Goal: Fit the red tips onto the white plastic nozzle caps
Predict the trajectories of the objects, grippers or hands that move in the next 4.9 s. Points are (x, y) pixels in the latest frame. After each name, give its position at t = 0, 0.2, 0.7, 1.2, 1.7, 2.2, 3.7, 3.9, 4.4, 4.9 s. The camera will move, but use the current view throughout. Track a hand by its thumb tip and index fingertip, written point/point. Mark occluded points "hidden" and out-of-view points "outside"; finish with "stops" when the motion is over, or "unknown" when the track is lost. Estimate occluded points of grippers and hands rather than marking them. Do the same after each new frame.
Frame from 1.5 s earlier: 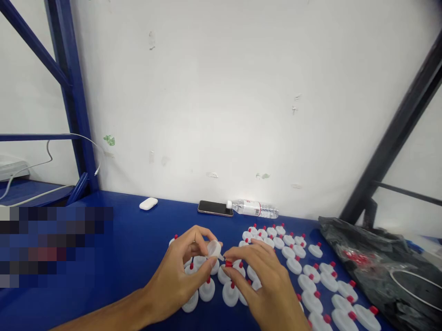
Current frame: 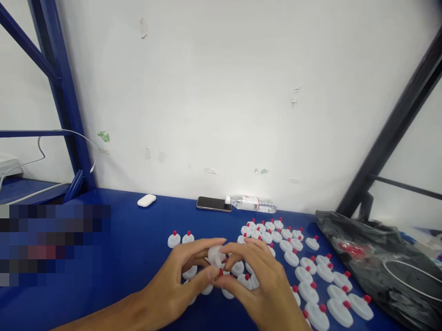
white nozzle cap: (216, 256) (218, 262) (218, 264) (214, 262) (173, 211) (174, 225) hidden hidden hidden hidden
left hand: (218, 267)/(226, 239) (228, 290)/(233, 244) (229, 287)/(235, 253) (228, 284)/(234, 255) (179, 201)/(181, 208) (187, 215)/(186, 213) (211, 261)/(218, 236) stops
right hand: (218, 270)/(221, 255) (218, 272)/(219, 260) (225, 266)/(218, 262) (221, 272)/(213, 260) (264, 238)/(259, 223) (343, 226)/(319, 227) (311, 241)/(301, 232) (309, 240)/(300, 234) (320, 213)/(302, 214) (290, 207)/(267, 214)

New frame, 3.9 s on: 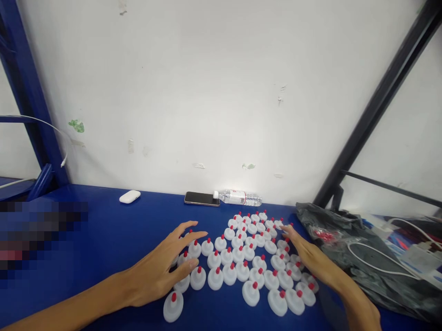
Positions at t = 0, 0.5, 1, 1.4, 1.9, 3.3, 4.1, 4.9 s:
left hand: (198, 257)/(205, 231) (198, 255)/(205, 230) (198, 255)/(204, 230) (203, 254)/(209, 232) (207, 253)/(213, 231) (201, 246)/(207, 222) (176, 234)/(191, 222) (181, 236)/(194, 227)
right hand: (289, 229)/(281, 224) (298, 204)/(284, 206) (273, 200)/(253, 207) (263, 201)/(243, 210) (253, 200)/(233, 210) (246, 199)/(228, 203) (260, 196)/(241, 204) (252, 200)/(239, 209)

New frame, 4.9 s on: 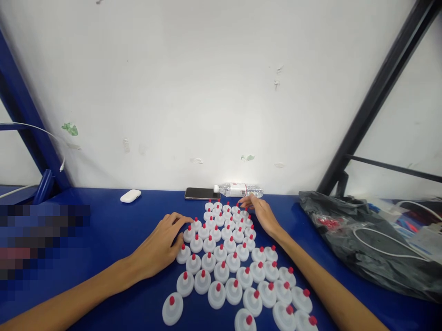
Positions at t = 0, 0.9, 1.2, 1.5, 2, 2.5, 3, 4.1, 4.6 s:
left hand: (182, 231)/(194, 222) (180, 232)/(195, 222) (181, 233)/(195, 222) (183, 226)/(196, 218) (199, 255)/(209, 235) (191, 230)/(199, 238) (196, 243)/(205, 227) (200, 250)/(206, 225) (190, 237)/(201, 221)
right hand: (251, 191)/(239, 202) (231, 212)/(228, 202) (233, 211)/(228, 205) (231, 215)/(225, 207) (233, 209)/(227, 202) (236, 205)/(227, 209) (234, 210)/(224, 208) (233, 207)/(225, 212) (234, 209)/(228, 209)

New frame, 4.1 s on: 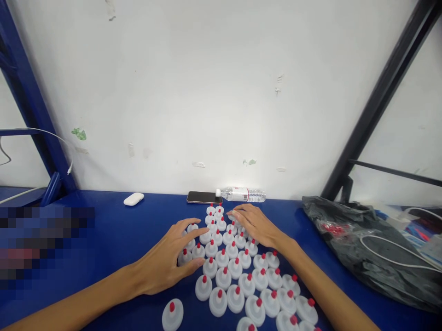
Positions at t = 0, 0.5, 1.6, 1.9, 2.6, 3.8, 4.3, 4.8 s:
left hand: (201, 256)/(208, 230) (192, 242)/(203, 226) outside/(238, 297) outside (212, 327)/(253, 324) unknown
right hand: (235, 213)/(227, 217) (236, 214)/(230, 214) (235, 217)/(230, 219) (235, 216)/(229, 218) (235, 216)/(229, 218) (235, 216)/(229, 219) (234, 217)/(229, 220) (233, 224)/(234, 224)

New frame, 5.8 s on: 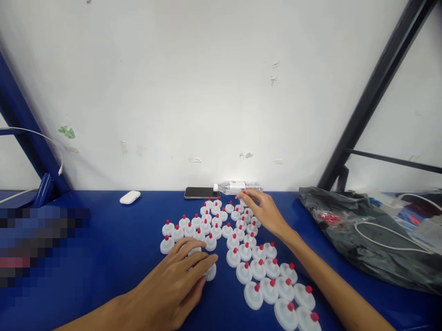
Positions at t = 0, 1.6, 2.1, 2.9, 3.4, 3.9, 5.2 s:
white nozzle cap with red tip: (243, 200) (249, 212) stops
left hand: (198, 273)/(225, 257) (199, 272)/(226, 258) (198, 270)/(224, 260) (204, 276)/(225, 267) (203, 276)/(227, 262) (202, 276)/(226, 267) (202, 277)/(218, 271)
right hand: (241, 194)/(239, 201) (262, 213)/(265, 210) unknown

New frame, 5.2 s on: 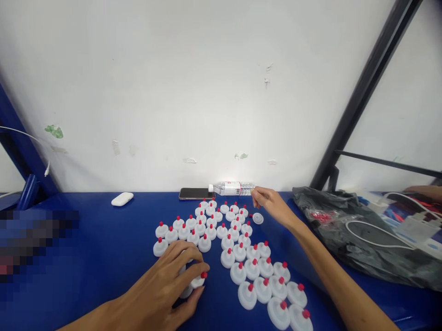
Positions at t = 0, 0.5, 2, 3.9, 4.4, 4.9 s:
white nozzle cap: (198, 280) (198, 280) (193, 279) (184, 283) (188, 265) (192, 249)
left hand: (195, 280)/(211, 273) (194, 281)/(213, 272) (190, 273)/(205, 277) (193, 284)/(195, 255) unknown
right hand: (251, 190)/(257, 205) (252, 190)/(249, 195) (253, 198)/(254, 191) unknown

